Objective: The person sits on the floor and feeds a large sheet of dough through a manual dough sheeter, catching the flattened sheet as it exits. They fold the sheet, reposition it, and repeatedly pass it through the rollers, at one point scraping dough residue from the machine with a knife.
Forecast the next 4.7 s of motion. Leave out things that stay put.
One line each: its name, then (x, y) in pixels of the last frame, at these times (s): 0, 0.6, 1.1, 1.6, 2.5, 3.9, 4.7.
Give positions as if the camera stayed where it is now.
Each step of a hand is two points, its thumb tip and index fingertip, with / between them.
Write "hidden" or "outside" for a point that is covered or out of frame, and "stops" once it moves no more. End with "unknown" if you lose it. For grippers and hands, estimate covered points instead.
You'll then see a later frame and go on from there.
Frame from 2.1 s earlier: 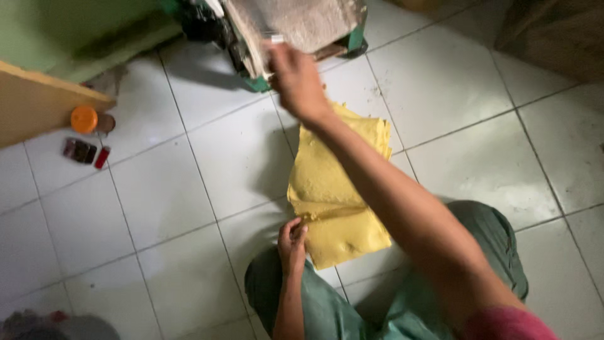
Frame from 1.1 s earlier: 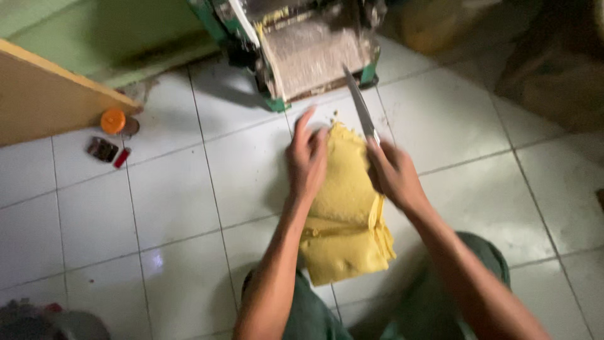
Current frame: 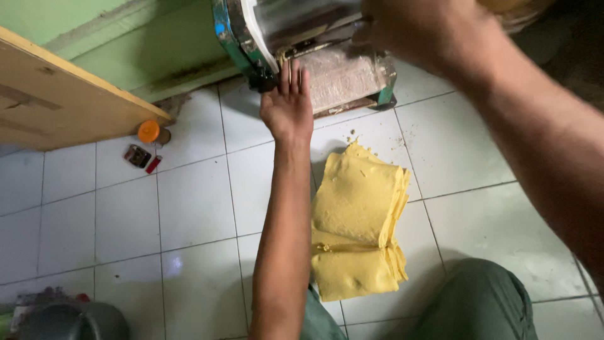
black-handled knife: (332, 40) (331, 50) (323, 46) (430, 139) (548, 293) stops
left hand: (268, 83)/(278, 63) (258, 89)/(274, 55) (259, 76)/(270, 59) (316, 128)/(324, 123) (354, 145)/(357, 141) (244, 70)/(298, 51) (308, 94)/(291, 101)
right hand: (344, 51)/(364, 26) (339, 63)/(348, 46) (332, 56)/(350, 36) (446, 164)/(449, 167) (368, 145)/(366, 124) (355, 236)/(356, 202) (349, 238)/(342, 209)

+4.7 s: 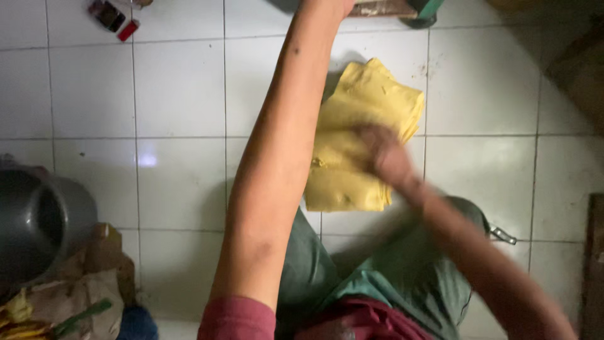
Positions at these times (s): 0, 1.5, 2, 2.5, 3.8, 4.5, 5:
yellow dough sheet: (361, 137) (365, 139) (361, 138) (361, 166) (366, 119) (369, 136) (392, 33)
right hand: (348, 159)/(350, 127) (378, 189)/(395, 181) (368, 192)/(377, 189) (398, 247)/(385, 241) (367, 180)/(356, 159) (401, 160)/(395, 145) outside

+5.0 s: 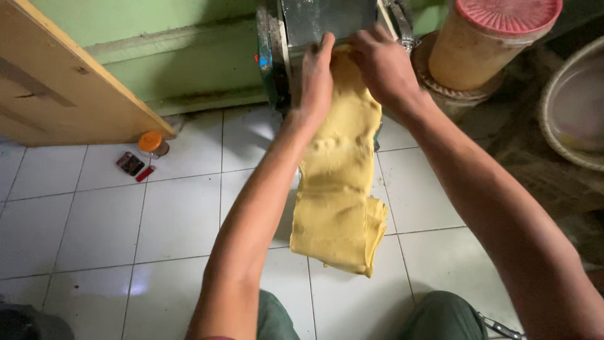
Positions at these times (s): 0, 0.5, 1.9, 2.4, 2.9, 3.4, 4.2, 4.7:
yellow dough sheet: (340, 165) (337, 156) (335, 183) (335, 183) (335, 183) (337, 156) (335, 181) (351, 186)
black-handled knife: (500, 328) (500, 328) (481, 276) (468, 247) stops
left hand: (322, 55)/(330, 33) (323, 23)/(321, 14) (306, 324)/(305, 313) (312, 298)/(309, 291) (327, 264)/(325, 259) (329, 235)/(328, 233) (307, 207)/(315, 209) (318, 244)/(328, 239)

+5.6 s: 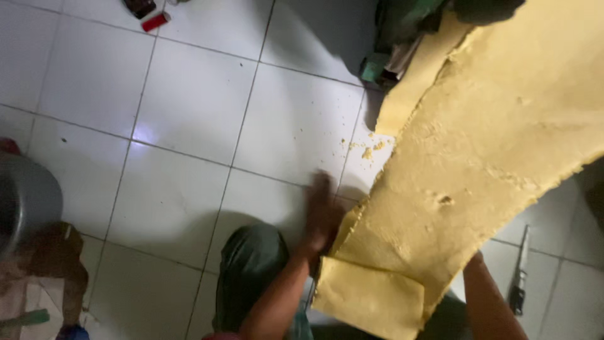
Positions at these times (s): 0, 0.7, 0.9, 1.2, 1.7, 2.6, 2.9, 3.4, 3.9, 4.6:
yellow dough sheet: (453, 175) (493, 167) (492, 160) (492, 163) (457, 157) (437, 141) (435, 146) (438, 148) (445, 155) (451, 151)
left hand: (338, 200)/(320, 177) (381, 148)/(371, 119) (380, 184)/(389, 162) (380, 141)/(364, 112) (408, 115)/(396, 113) (351, 191)/(350, 180) (323, 200)/(324, 184) (374, 288)/(388, 268) (356, 299)/(367, 271) (350, 298)/(372, 274)
right hand: (452, 206)/(445, 196) (450, 236)/(447, 223) (445, 233)/(442, 220) (464, 186)/(463, 172) (457, 139)/(458, 124) (421, 214)/(422, 199) (443, 254)/(436, 240) (381, 279)/(417, 264) (368, 299)/(390, 278) (367, 290)/(398, 272)

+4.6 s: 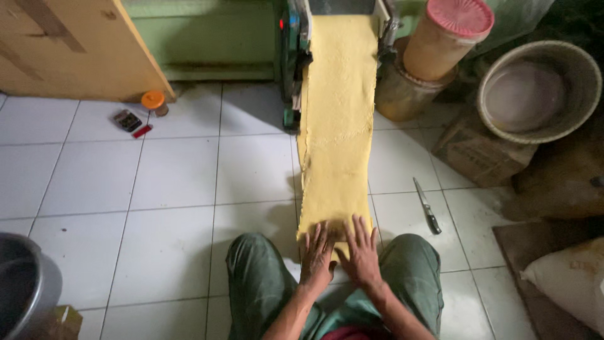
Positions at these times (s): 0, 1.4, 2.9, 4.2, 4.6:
yellow dough sheet: (338, 137) (342, 136) (351, 145) (338, 144) (338, 148)
left hand: (329, 262)/(333, 229) (329, 240)/(311, 210) (311, 144)/(308, 143) (320, 234)/(313, 236) (317, 228)/(318, 229)
right hand: (337, 250)/(347, 218) (352, 256)/(378, 231) (348, 141)/(342, 137) (362, 242)/(368, 227) (357, 232)/(356, 227)

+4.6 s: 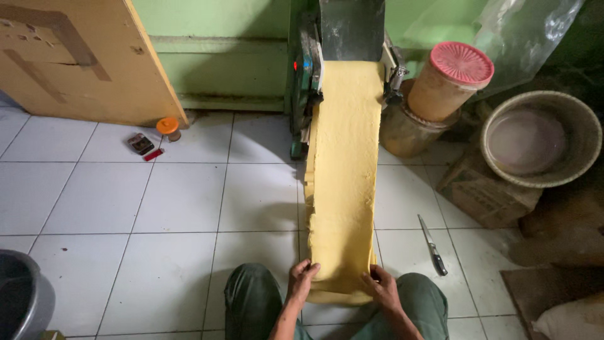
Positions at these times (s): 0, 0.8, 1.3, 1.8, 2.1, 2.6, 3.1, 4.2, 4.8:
left hand: (320, 262)/(321, 263) (316, 263)/(310, 253) (315, 269)/(307, 256) (320, 271)/(314, 264) (318, 267)/(307, 259) (318, 267)/(309, 258) (318, 268)/(307, 258) (321, 275)/(303, 268) (323, 278)/(313, 283)
right hand: (361, 269)/(360, 263) (361, 284)/(367, 264) (361, 287)/(376, 261) (360, 288)/(378, 262) (354, 289)/(365, 270) (354, 298)/(363, 267) (348, 305)/(354, 276) (348, 286)/(366, 276) (354, 280)/(356, 283)

